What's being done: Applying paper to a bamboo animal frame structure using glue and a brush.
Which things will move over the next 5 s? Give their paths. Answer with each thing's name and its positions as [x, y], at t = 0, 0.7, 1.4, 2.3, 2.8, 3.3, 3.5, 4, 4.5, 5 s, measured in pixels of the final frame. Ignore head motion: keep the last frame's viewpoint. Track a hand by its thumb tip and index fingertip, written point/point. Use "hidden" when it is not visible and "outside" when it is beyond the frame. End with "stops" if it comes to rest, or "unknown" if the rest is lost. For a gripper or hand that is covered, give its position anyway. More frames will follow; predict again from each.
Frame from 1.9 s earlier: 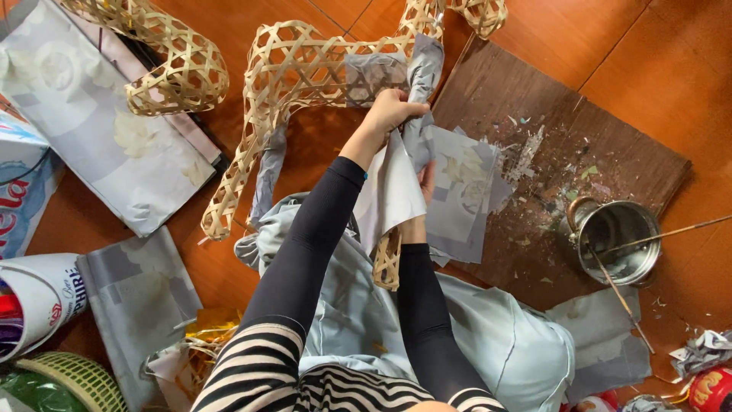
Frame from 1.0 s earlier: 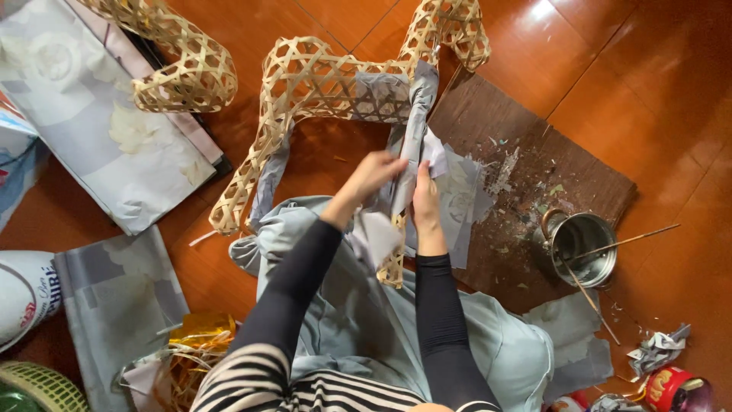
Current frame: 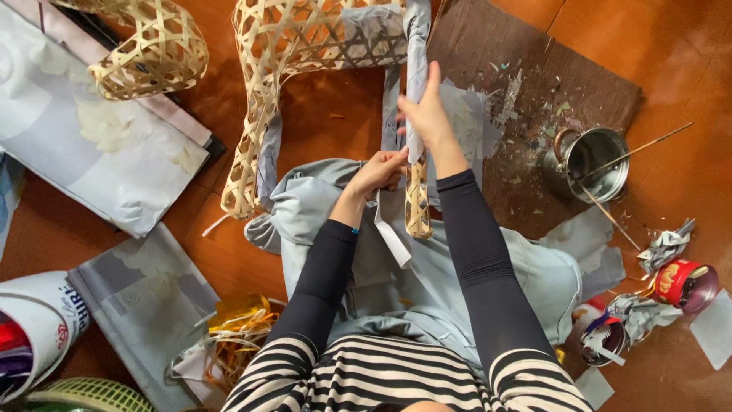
woven bamboo animal frame with papered legs: [334, 39] [300, 84] stops
grey patterned paper piece: [416, 80] [390, 62] stops
grey patterned paper sheet: [392, 229] [397, 205] [447, 241] [574, 285] [546, 245] [485, 173] [459, 155] [425, 157] [425, 158] [420, 168]
thin wooden glue brush: [610, 217] [610, 217] [610, 217] [610, 217] [610, 217] [610, 217] [593, 211] [560, 199] [562, 200] [461, 172]
left hand: [404, 148]/[404, 170] [361, 139]/[376, 150] [522, 249]/[514, 247] [499, 256]/[496, 248] [453, 244]/[454, 233] [421, 191]/[422, 185] [405, 186]/[407, 176] [396, 185]/[399, 180] [395, 190]/[398, 186] [389, 191]/[394, 185]
right hand: [400, 91]/[434, 61] [448, 136]/[447, 123] [456, 294]/[496, 257] [656, 284]/[666, 280] [617, 230]/[644, 221] [608, 182]/[616, 172] [558, 204]/[584, 193] [562, 220]/[568, 209] [565, 229]/[565, 217] [460, 192]/[461, 183]

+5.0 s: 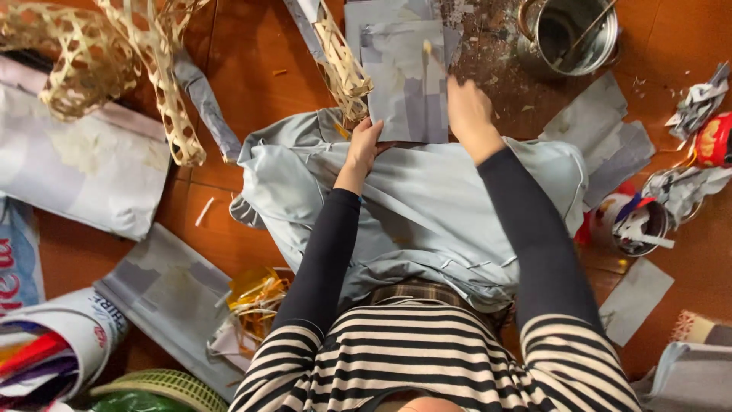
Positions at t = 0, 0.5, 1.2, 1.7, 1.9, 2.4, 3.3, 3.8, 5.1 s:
woven bamboo animal frame with papered legs: [154, 46] [154, 46] [154, 46] [154, 46] [154, 46] [154, 46] [154, 46] [137, 94] outside
grey patterned paper sheet: [404, 82] [414, 80] [409, 69] [413, 65] [415, 65] [414, 75] [390, 104] [330, 202] [301, 98]
thin wooden glue brush: [438, 63] [407, 132] [437, 74] [459, 53] [418, 131] [454, 40] [614, 18] stops
left hand: [381, 120]/[386, 113] [382, 108]/[394, 111] [381, 113]/[389, 110] [386, 119]/[391, 117] [381, 117]/[389, 115] [383, 123]/[389, 122] [392, 118]/[405, 126] [151, 119]/[173, 109] [286, 55]/[285, 38]
right hand: [454, 89]/[453, 79] [430, 175]/[421, 158] [452, 112]/[446, 103] [465, 92]/[462, 82] [435, 168]/[427, 153] [466, 73]/[463, 72] [422, 120]/[416, 114] [520, 93]/[523, 87] [322, 22]/[336, 26]

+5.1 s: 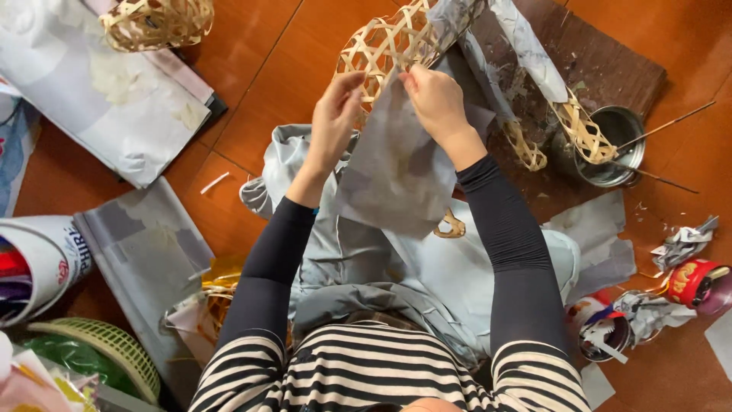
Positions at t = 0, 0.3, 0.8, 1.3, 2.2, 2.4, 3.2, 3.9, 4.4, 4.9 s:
woven bamboo animal frame with papered legs: [417, 40] [422, 33] [427, 39] [432, 32] [416, 49] [429, 46] [435, 17] [454, 2] stops
grey patterned paper sheet: [397, 166] [414, 160] [446, 133] [400, 139] [389, 110] [394, 108] [398, 81] [420, 99] stops
left hand: [360, 92]/[364, 76] [398, 109]/[397, 84] [398, 103]/[403, 69] [393, 94]/[365, 58] [402, 121]/[396, 106] [406, 126]/[397, 113] [388, 91]/[405, 91] outside outside [370, 321]/[377, 306]
right hand: [404, 75]/[414, 84] [400, 74]/[404, 78] [390, 127]/[394, 98] [396, 110]/[387, 107] [429, 183]/[414, 176] [421, 169]/[406, 154] [408, 114]/[408, 99] [533, 99]/[527, 93] [536, 111]/[528, 105] [535, 115]/[528, 108]

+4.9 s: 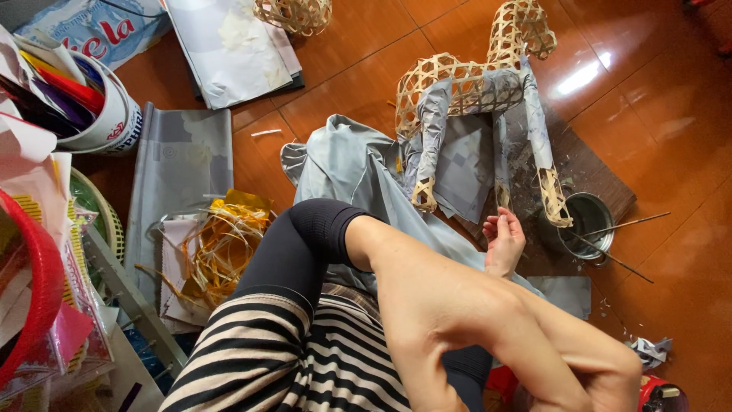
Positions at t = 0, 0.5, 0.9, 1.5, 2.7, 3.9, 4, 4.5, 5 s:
left hand: [348, 207]/[356, 205] outside/[500, 385] outside/[471, 403] outside/[436, 377] outside [380, 365]/[413, 359] [402, 245]/[437, 207] [393, 12]/outside [576, 127]/[565, 86]
right hand: [503, 217]/[500, 210] [505, 217]/[500, 211] [504, 218]/[500, 212] [504, 219]/[499, 213] [502, 217]/[496, 212] [495, 217]/[488, 211] [494, 216]/[487, 211] [489, 215]/[483, 209] [479, 212]/[474, 205]

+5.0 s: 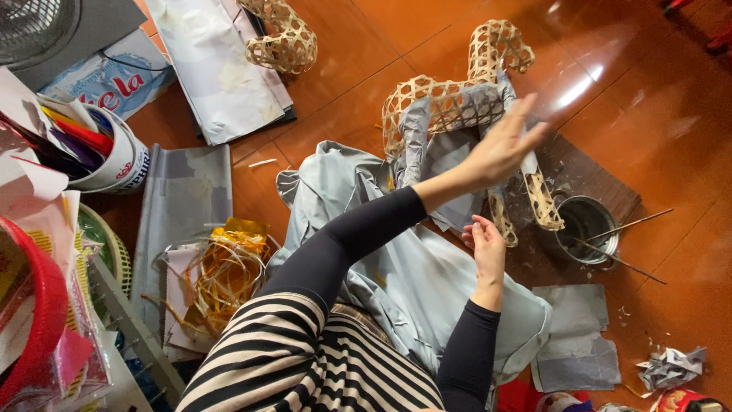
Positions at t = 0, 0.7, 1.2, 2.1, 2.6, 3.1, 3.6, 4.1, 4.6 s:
woven bamboo animal frame with papered legs: [451, 105] [451, 105] [451, 105] [451, 105] [451, 105] [451, 105] [449, 126] [466, 114] [473, 93]
left hand: [542, 127]/[530, 93] [449, 90]/[447, 70] [358, 35]/[329, 8] [471, 111]/[469, 68] [421, 80]/[384, 43] [395, 150]/[371, 124] [395, 190]/[388, 180] [416, 208]/[415, 200] [420, 212]/[418, 203]
right hand: [476, 223]/[472, 217] [475, 226]/[471, 220] [472, 225]/[467, 220] [471, 223]/[467, 218] [480, 223]/[477, 216] [465, 246]/[468, 235] [443, 226]/[437, 222] [429, 209]/[434, 194] [443, 189]/[444, 181]

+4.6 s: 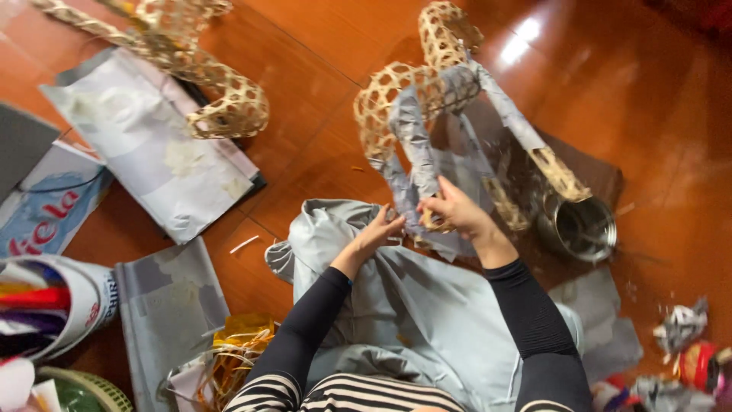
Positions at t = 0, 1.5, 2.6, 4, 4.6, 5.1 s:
woven bamboo animal frame with papered legs: [426, 92] [308, 71] stops
large pale floral paper sheet: [154, 143] [154, 143] [105, 170] [112, 187] [266, 198] [276, 209]
left hand: [403, 218]/[396, 204] [197, 263]/[195, 264] [177, 221]/[178, 217] [184, 189]/[189, 184] [340, 221]/[340, 214] [344, 221]/[346, 213]
right hand: [423, 198]/[420, 184] [321, 339]/[304, 332] [316, 322]/[300, 321] [313, 305]/[310, 301] [348, 209]/[345, 214] [350, 209]/[344, 207]

